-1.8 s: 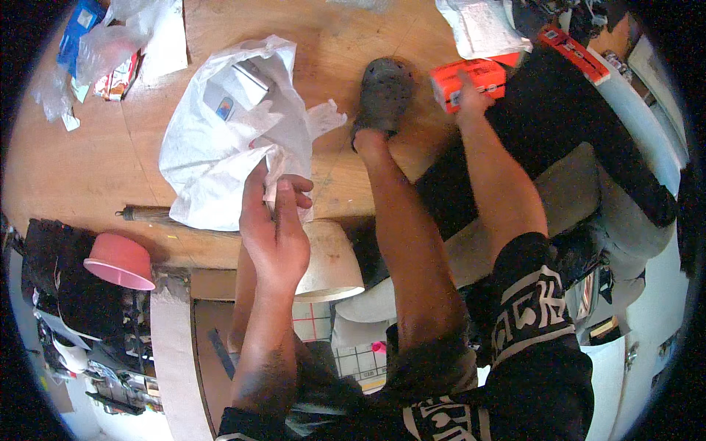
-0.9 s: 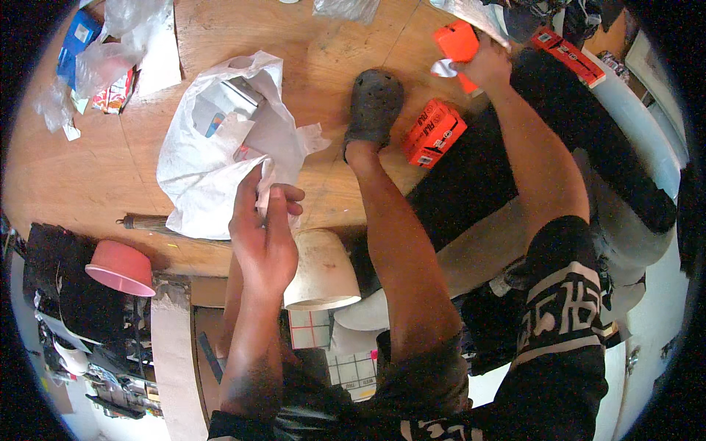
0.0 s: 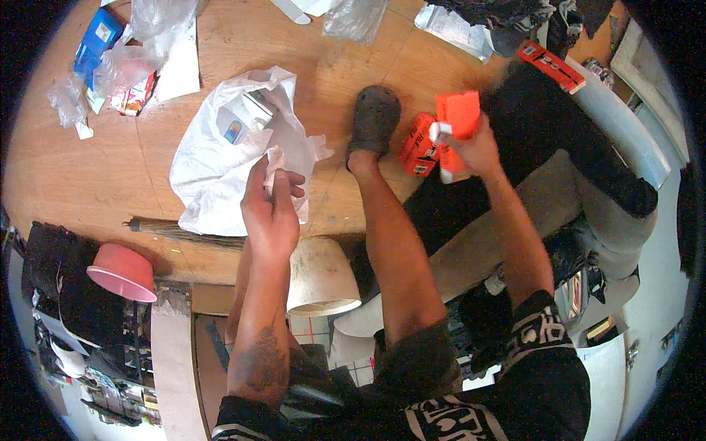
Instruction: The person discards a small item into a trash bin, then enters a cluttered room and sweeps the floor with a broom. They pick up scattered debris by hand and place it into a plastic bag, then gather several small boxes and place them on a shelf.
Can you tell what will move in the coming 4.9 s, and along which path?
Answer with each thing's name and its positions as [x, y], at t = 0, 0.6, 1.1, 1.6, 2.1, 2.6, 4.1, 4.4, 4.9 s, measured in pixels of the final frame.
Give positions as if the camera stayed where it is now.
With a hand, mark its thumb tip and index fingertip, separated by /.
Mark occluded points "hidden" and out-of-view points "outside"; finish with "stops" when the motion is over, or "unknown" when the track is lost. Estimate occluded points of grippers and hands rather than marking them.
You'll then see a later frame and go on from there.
white plastic bag: [239, 152] [247, 146] [242, 146] [224, 152] [161, 236] [164, 188] hidden hidden hidden
closed orange Fuji box: [418, 144] [401, 157] hidden hidden hidden hidden hidden hidden hidden
orange Fuji box with open flaps: [458, 130] [421, 140] [398, 144] [398, 115] [449, 44] hidden hidden hidden hidden
left hand: [279, 172]/[276, 155] [284, 182]/[282, 167] [288, 183]/[280, 168] [222, 232]/[213, 213] [164, 346]/[167, 333] [157, 278]/[163, 273] unknown
right hand: [441, 135]/[468, 111] [413, 155]/[419, 135] [403, 146]/[419, 126] [446, 148]/[433, 108] unknown

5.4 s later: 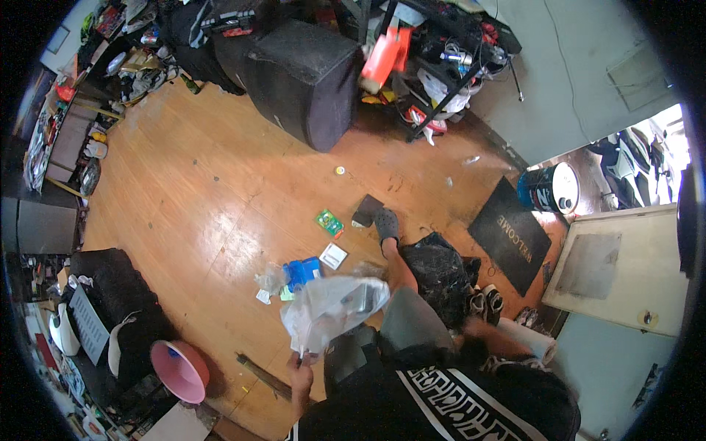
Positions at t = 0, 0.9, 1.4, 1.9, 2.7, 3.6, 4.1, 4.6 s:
white plastic bag: [329, 310] [303, 314] stops
closed orange Fuji box: [402, 49] [402, 49] [402, 49] [368, 124] [395, 73] [419, 27] stops
orange Fuji box with open flaps: [379, 60] [379, 60] [379, 60] [350, 126] [357, 61] [339, 97] [327, 185] [374, 91]
clear plastic packaging: hidden hidden hidden [361, 149] [361, 149] [361, 149] [365, 158] [407, 121]
left hand: [307, 352]/[309, 350] [305, 279]/[297, 280] [335, 190]/[321, 177] [339, 188]/[327, 176] [357, 165]/[330, 151] [364, 185]/[339, 170] [325, 171]/[334, 185] [374, 190]/[356, 177]
right hand: [452, 327]/[452, 319] [465, 231]/[467, 227] [371, 175]/[394, 177] [377, 184]/[388, 178] [409, 123]/[419, 114] [381, 155]/[386, 149] [368, 174]/[369, 171] [415, 152]/[409, 148]

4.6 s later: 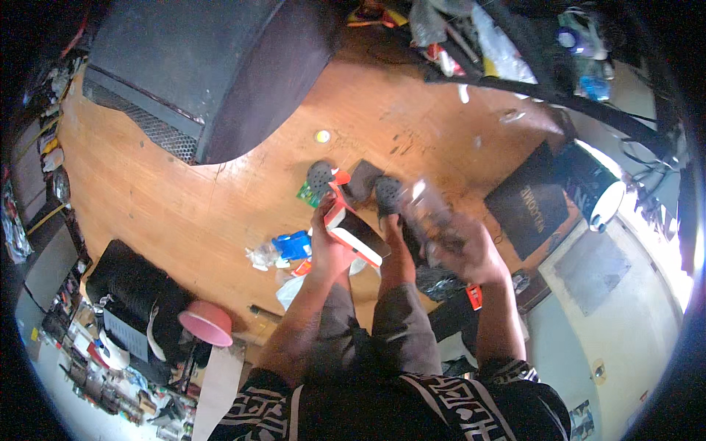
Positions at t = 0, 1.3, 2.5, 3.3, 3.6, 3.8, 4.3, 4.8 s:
closed orange Fuji box: hidden hidden hidden outside [432, 26] [462, 230] [517, 319] [444, 319]
orange Fuji box with open flaps: [353, 229] [557, 4] [437, 191] [486, 273] [492, 280] [467, 286] [482, 358] [459, 309]
left hand: [364, 239]/[338, 204] [325, 226]/[310, 192] [431, 34]/outside unknown
right hand: [432, 241]/[425, 221] [601, 21]/[595, 20] [424, 224]/[439, 191] [458, 293]/[471, 263] [462, 302]/[470, 265] [443, 309]/[446, 272] [449, 368]/[466, 344] [423, 335]/[429, 331]

